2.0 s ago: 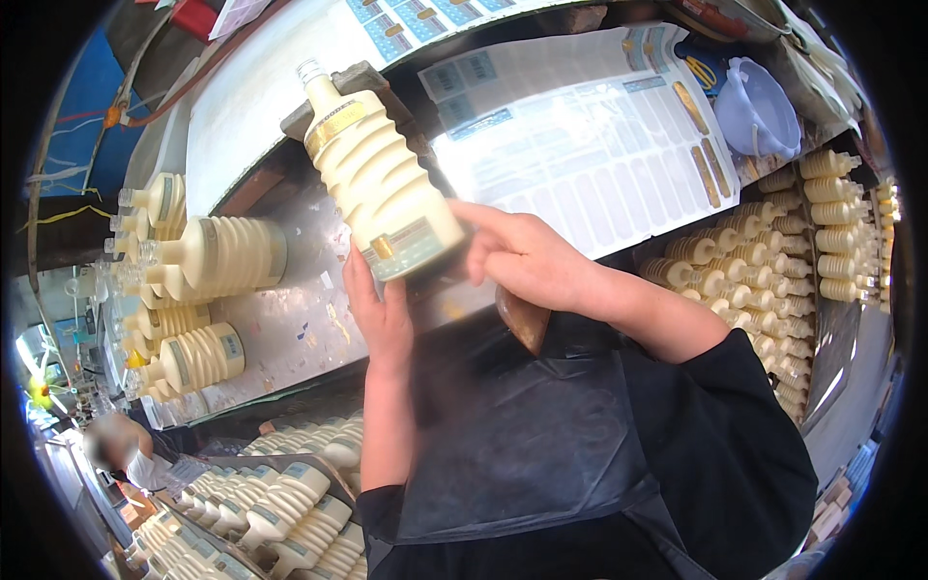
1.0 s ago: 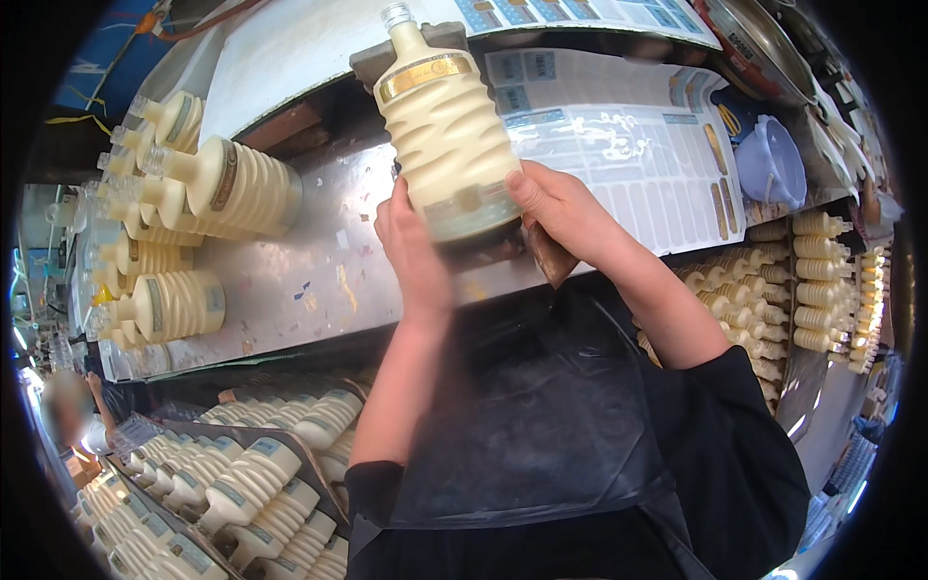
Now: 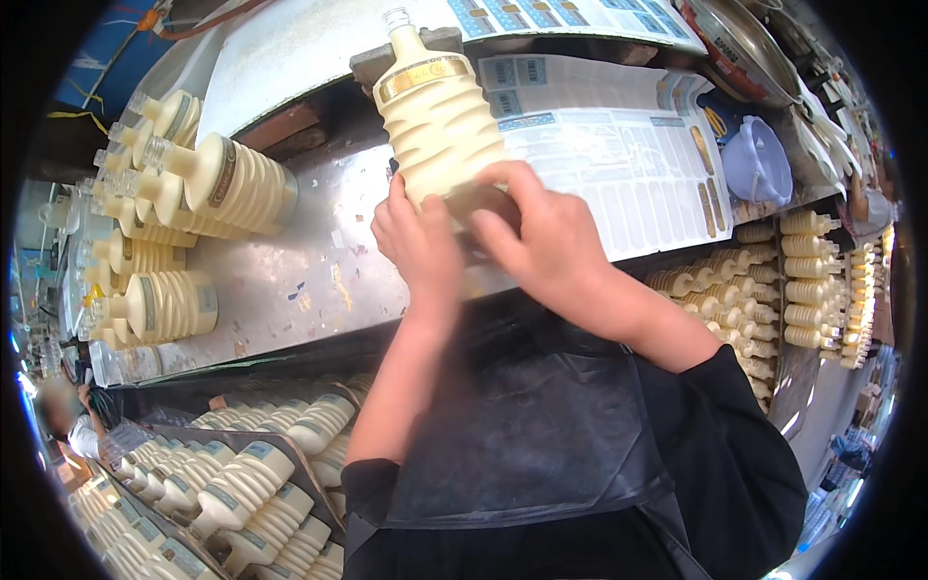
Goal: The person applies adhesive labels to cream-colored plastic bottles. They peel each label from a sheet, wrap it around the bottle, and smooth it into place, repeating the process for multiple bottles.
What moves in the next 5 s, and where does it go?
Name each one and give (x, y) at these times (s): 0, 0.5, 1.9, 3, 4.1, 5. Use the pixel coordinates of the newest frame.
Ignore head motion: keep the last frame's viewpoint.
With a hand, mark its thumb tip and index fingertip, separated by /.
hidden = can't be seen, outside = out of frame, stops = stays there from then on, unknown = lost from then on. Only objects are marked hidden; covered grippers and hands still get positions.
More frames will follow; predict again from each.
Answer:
cream ribbed bottle: (442, 138) (436, 138) (443, 128) (436, 141) (440, 158) (215, 293)
flat brown scraper: (483, 207) (521, 210) (497, 203) (531, 208) (468, 100) (597, 166)
left hand: (420, 202)/(398, 175) (437, 223)/(395, 182) (483, 224)/(429, 171) (420, 198)/(395, 174) (367, 78)/(391, 71) (163, 274)/(160, 293)
right hand: (494, 203)/(498, 173) (528, 198)/(531, 171) (513, 200)/(517, 174) (536, 190)/(537, 169) (487, 79)/(481, 61) (604, 131)/(589, 121)

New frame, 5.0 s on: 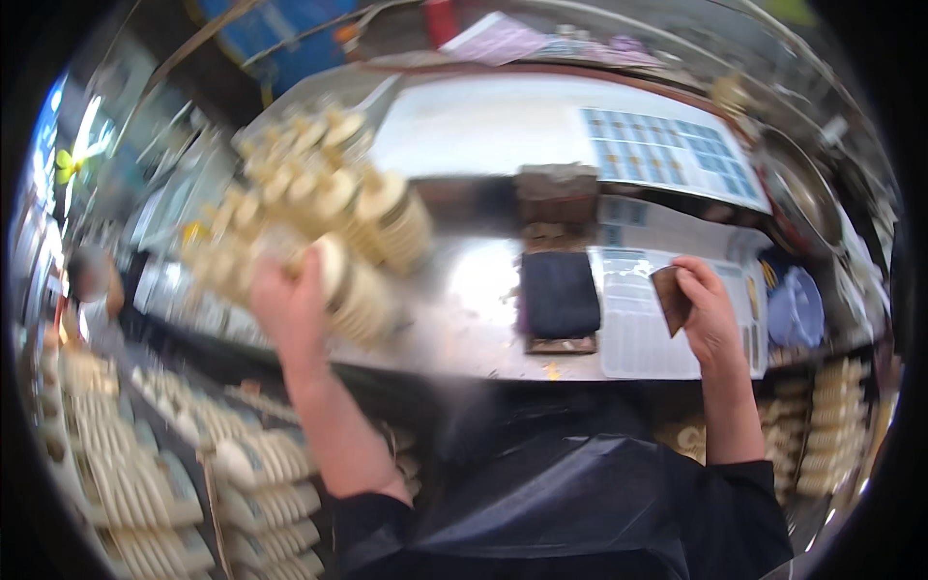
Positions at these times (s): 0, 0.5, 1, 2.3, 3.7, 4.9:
cream ribbed bottle: (341, 287) (309, 289) stops
cream ribbed bottle: hidden hidden hidden (633, 280) (552, 252) (551, 250)
flat brown scraper: (671, 299) (773, 388) hidden (695, 296) (710, 343) hidden
left hand: (318, 246)/(300, 259) (254, 237)/(225, 247) (420, 116)/(392, 100) (627, 319)/(602, 250) (551, 281)/(508, 241) (554, 273)/(508, 235)
right hand: (682, 272)/(674, 263) (792, 352)/(778, 360) (691, 436)/(696, 443) (682, 218)/(668, 206) (720, 306)/(729, 291) (698, 391)/(704, 354)

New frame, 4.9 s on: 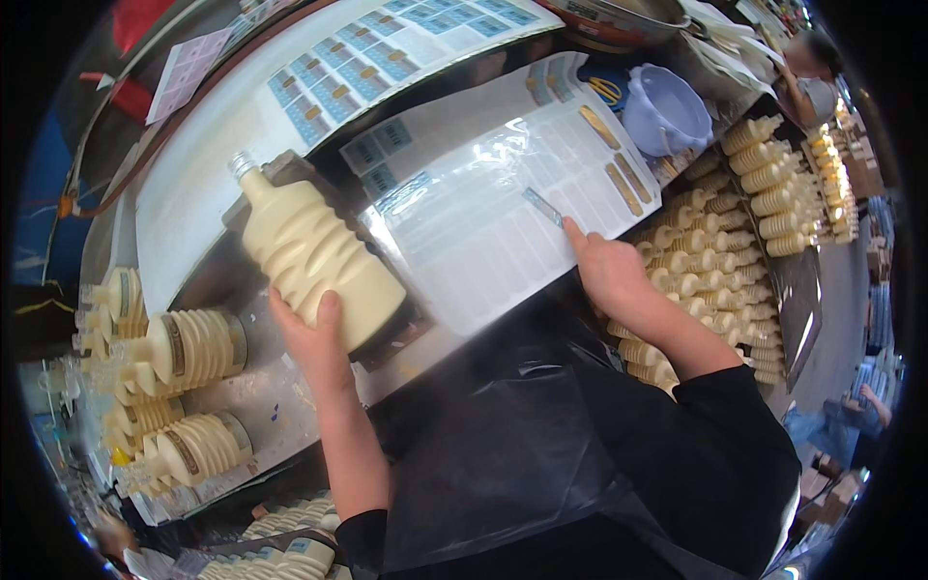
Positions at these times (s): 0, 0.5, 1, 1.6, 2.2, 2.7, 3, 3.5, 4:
flat brown scraper: hidden hidden (501, 272) (371, 239) (374, 239) (395, 209) (386, 240) stops
narrow gray-green label strip: (542, 206) (576, 219) (445, 228) (296, 217) (296, 221) (302, 220) stops
left hand: (331, 290)/(277, 276) (317, 287)/(274, 268) (331, 288)/(285, 264) (271, 234)/(271, 228) (267, 239)/(266, 229) (267, 241)/(264, 232) (268, 242)/(262, 233) (262, 246)/(261, 232) (277, 242)/(271, 229)
right hand: (593, 261)/(575, 219) (595, 233)/(596, 260) (453, 225)/(464, 228) (317, 198)/(323, 204) (320, 199)/(324, 202) (340, 173)/(343, 173) (319, 192)/(329, 185) stops

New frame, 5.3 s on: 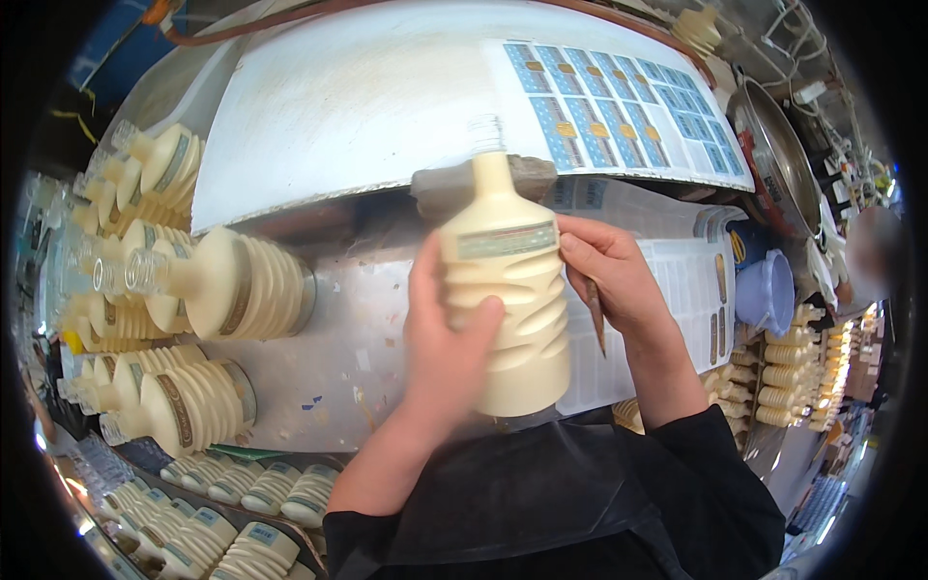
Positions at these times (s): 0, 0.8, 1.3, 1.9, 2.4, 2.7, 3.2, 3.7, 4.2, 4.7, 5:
flat brown scraper: (596, 312) (579, 318) (568, 314) (569, 314) (567, 226) (573, 245) (492, 251) (482, 169) (555, 177) (535, 182) (461, 157)
narrow gray-green label strip: (503, 241) (484, 245) (484, 245) (484, 245) (488, 241) (498, 240) (517, 231) (504, 236) (491, 241) stops
left hand: (495, 301)/(440, 235) (462, 287)/(417, 236) (417, 242)/(422, 223) (435, 242)/(429, 222) (417, 232)/(443, 214) (437, 238)/(438, 218) (412, 237)/(452, 214) (456, 235)/(458, 213) (502, 295)/(432, 223) (522, 305)/(436, 227) (545, 297)/(447, 217)
right hand: (564, 239)/(536, 225) (551, 229)/(527, 208) (527, 228)/(529, 213) (526, 229)/(526, 213) (569, 214)/(569, 166) (577, 237)/(580, 198) (514, 319)/(492, 279) (504, 181)/(497, 135) (568, 172)/(565, 130) (549, 171)/(547, 130) (474, 177)/(475, 157)

